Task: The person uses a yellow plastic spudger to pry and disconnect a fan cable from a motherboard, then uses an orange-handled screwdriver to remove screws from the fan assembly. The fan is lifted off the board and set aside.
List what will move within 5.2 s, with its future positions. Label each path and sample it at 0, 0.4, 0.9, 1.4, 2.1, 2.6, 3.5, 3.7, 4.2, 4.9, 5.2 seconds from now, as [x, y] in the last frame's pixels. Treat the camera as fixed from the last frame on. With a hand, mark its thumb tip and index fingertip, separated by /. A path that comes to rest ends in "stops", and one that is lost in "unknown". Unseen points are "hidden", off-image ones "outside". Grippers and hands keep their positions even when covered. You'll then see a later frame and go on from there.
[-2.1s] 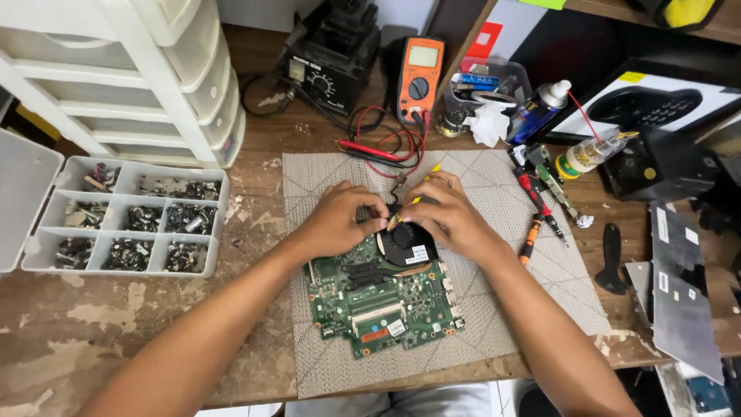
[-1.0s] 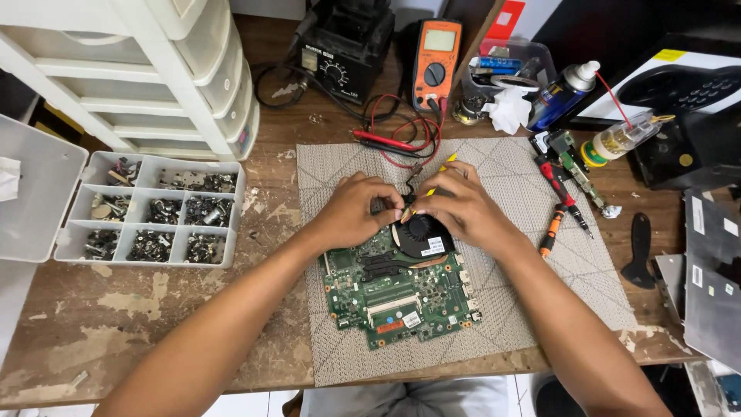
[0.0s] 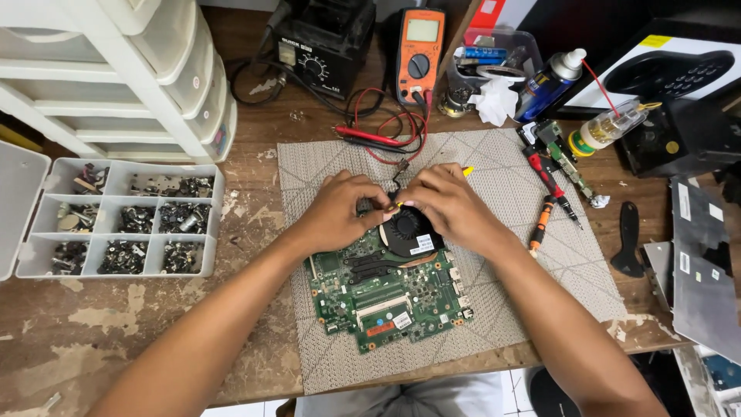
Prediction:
yellow-handled spudger tool: [428, 191] [424, 192] [427, 187] [440, 181] [423, 201] [424, 201] [421, 207] [422, 203] [421, 205] [432, 209] [440, 203]
right hand: [417, 202]/[397, 206] [414, 206]/[393, 209] [413, 202]/[396, 206] [424, 191]/[407, 190] [407, 207]/[399, 202] [408, 207]/[401, 203] [403, 207]/[395, 206] [403, 201]/[393, 198] [405, 204]/[396, 202] [412, 210]/[413, 210] [420, 200]/[422, 202]

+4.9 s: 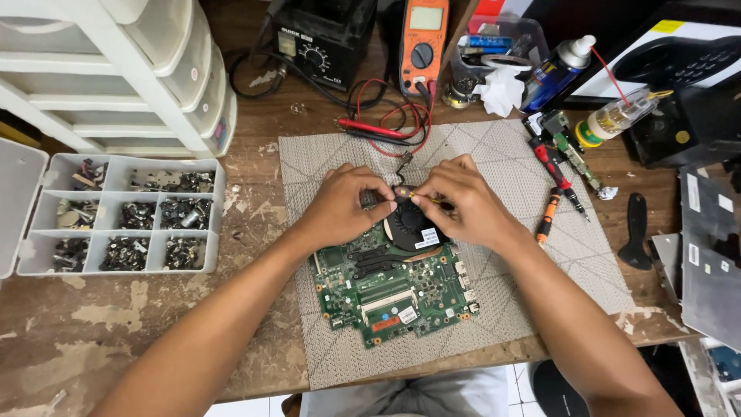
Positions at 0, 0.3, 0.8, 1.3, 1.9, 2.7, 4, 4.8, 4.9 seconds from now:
yellow-handled spudger tool: [438, 203] [445, 196] [457, 195] stops
left hand: [392, 209]/[391, 204] [392, 207]/[393, 205] [381, 211]/[391, 196] [383, 192]/[394, 194] [381, 204]/[383, 199] [374, 213]/[382, 201] [371, 215]/[375, 203] stops
right hand: [416, 203]/[418, 204] [424, 194]/[427, 196] [448, 197]/[455, 198] [412, 207]/[404, 200] [389, 212]/[383, 207] [389, 212]/[387, 209] [387, 212]/[381, 212] stops

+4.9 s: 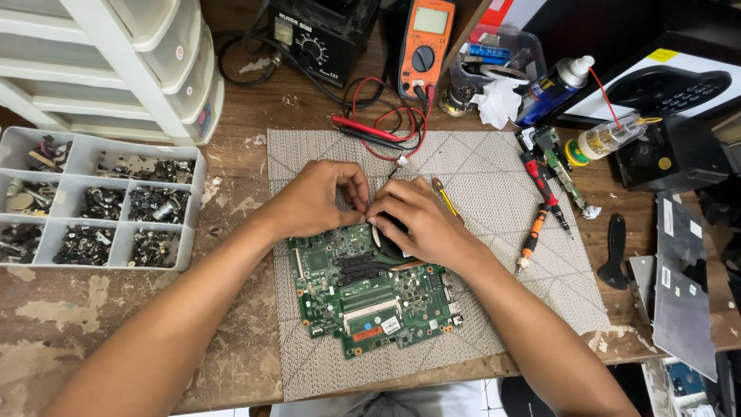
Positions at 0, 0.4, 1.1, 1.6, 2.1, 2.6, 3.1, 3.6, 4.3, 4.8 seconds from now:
yellow-handled spudger tool: [449, 204] [449, 204] [449, 204] [449, 204] [449, 204] [449, 204] [449, 204] [449, 204] [449, 204] [466, 224]
right hand: [374, 222]/[370, 218] [374, 224]/[372, 220] [374, 224]/[374, 219] [375, 225]/[372, 218] [372, 226]/[372, 220] [384, 214]/[378, 212] [389, 217]/[388, 213] [378, 231]/[376, 233] [427, 198]/[423, 196] [452, 210]/[443, 190]

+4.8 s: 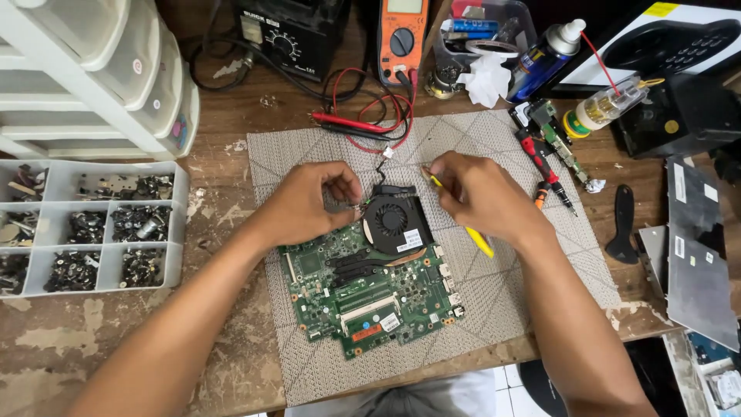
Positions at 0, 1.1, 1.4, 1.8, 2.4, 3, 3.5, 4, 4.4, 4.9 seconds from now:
yellow-handled spudger tool: [460, 213] [402, 191] [439, 168] [449, 169] [434, 177] [441, 174] [438, 184] [437, 187] [436, 191] [445, 187]
black fan cable with white connector: [381, 167] [381, 167] [381, 167] [383, 168] [387, 179] [386, 185] [385, 188] [390, 188] [386, 193] [388, 194]
left hand: [353, 219]/[358, 203] [356, 230]/[365, 198] [360, 221]/[372, 189] [368, 210]/[385, 156] [378, 190]/[390, 174] [379, 196]/[390, 186] [378, 196]/[388, 187] [381, 203]/[391, 197] stops
right hand: [444, 199]/[433, 179] [376, 205]/[363, 208] [413, 173]/[401, 173] [417, 162]/[414, 160] [409, 179]/[400, 176] [424, 175]/[415, 172] [415, 186]/[406, 185] [410, 198]/[399, 198] [409, 205]/[401, 207] [417, 200]/[409, 201]

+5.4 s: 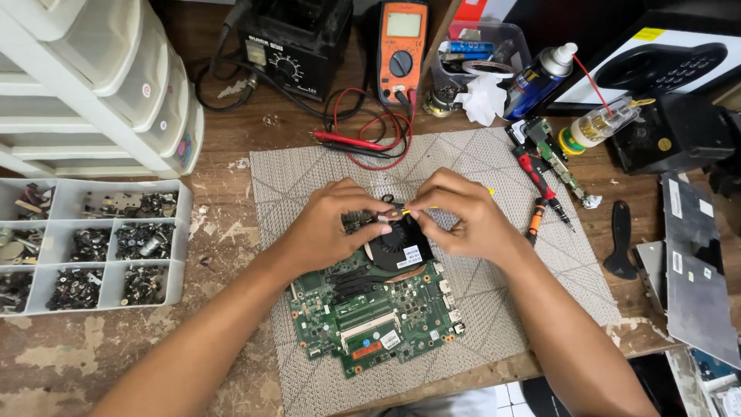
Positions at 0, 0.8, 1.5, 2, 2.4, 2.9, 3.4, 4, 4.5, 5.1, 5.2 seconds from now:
black fan cable with white connector: [386, 204] [383, 214] [385, 212] [386, 199] [385, 200] [382, 203] [384, 195] [376, 200] [385, 205] [384, 191] [385, 185]
left hand: [386, 231]/[393, 212] [378, 237]/[388, 189] [379, 235]/[386, 188] [377, 222]/[384, 204] [377, 231]/[382, 174] [373, 224]/[382, 174] [372, 215]/[381, 191] [373, 202]/[383, 192] [371, 215]/[382, 209] [374, 217]/[381, 193] [371, 215]/[374, 196]
right hand: [415, 215]/[410, 217] [422, 205]/[414, 204] [416, 215]/[407, 212] [420, 205]/[411, 202] [398, 212]/[393, 210] [406, 211]/[402, 211] [421, 202]/[411, 199] [407, 209]/[398, 210] [400, 218]/[392, 224] [420, 186]/[413, 186] [422, 186]/[418, 184]

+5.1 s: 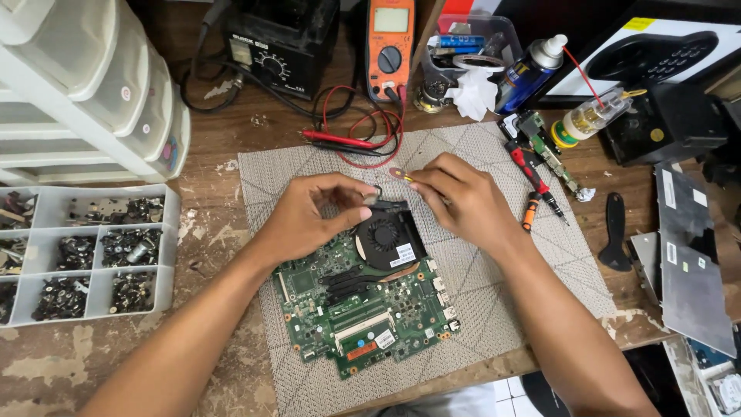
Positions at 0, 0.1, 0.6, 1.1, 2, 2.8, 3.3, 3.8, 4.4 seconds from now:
yellow-handled spudger tool: [433, 191] [435, 189] [435, 197] [416, 187] stops
left hand: [367, 217]/[373, 192] [364, 214]/[367, 195] [356, 218]/[372, 212] [349, 228]/[366, 218] [347, 239]/[361, 223] [359, 248]/[363, 225] [358, 248]/[364, 225] [353, 249]/[366, 230] [356, 246]/[370, 229]
right hand: [413, 184]/[406, 184] [415, 184]/[411, 182] [415, 194]/[414, 188] [386, 244]/[381, 230] [396, 239]/[411, 242] [391, 233]/[383, 233] [406, 205]/[397, 230] [400, 212]/[386, 224] [394, 221]/[384, 230]

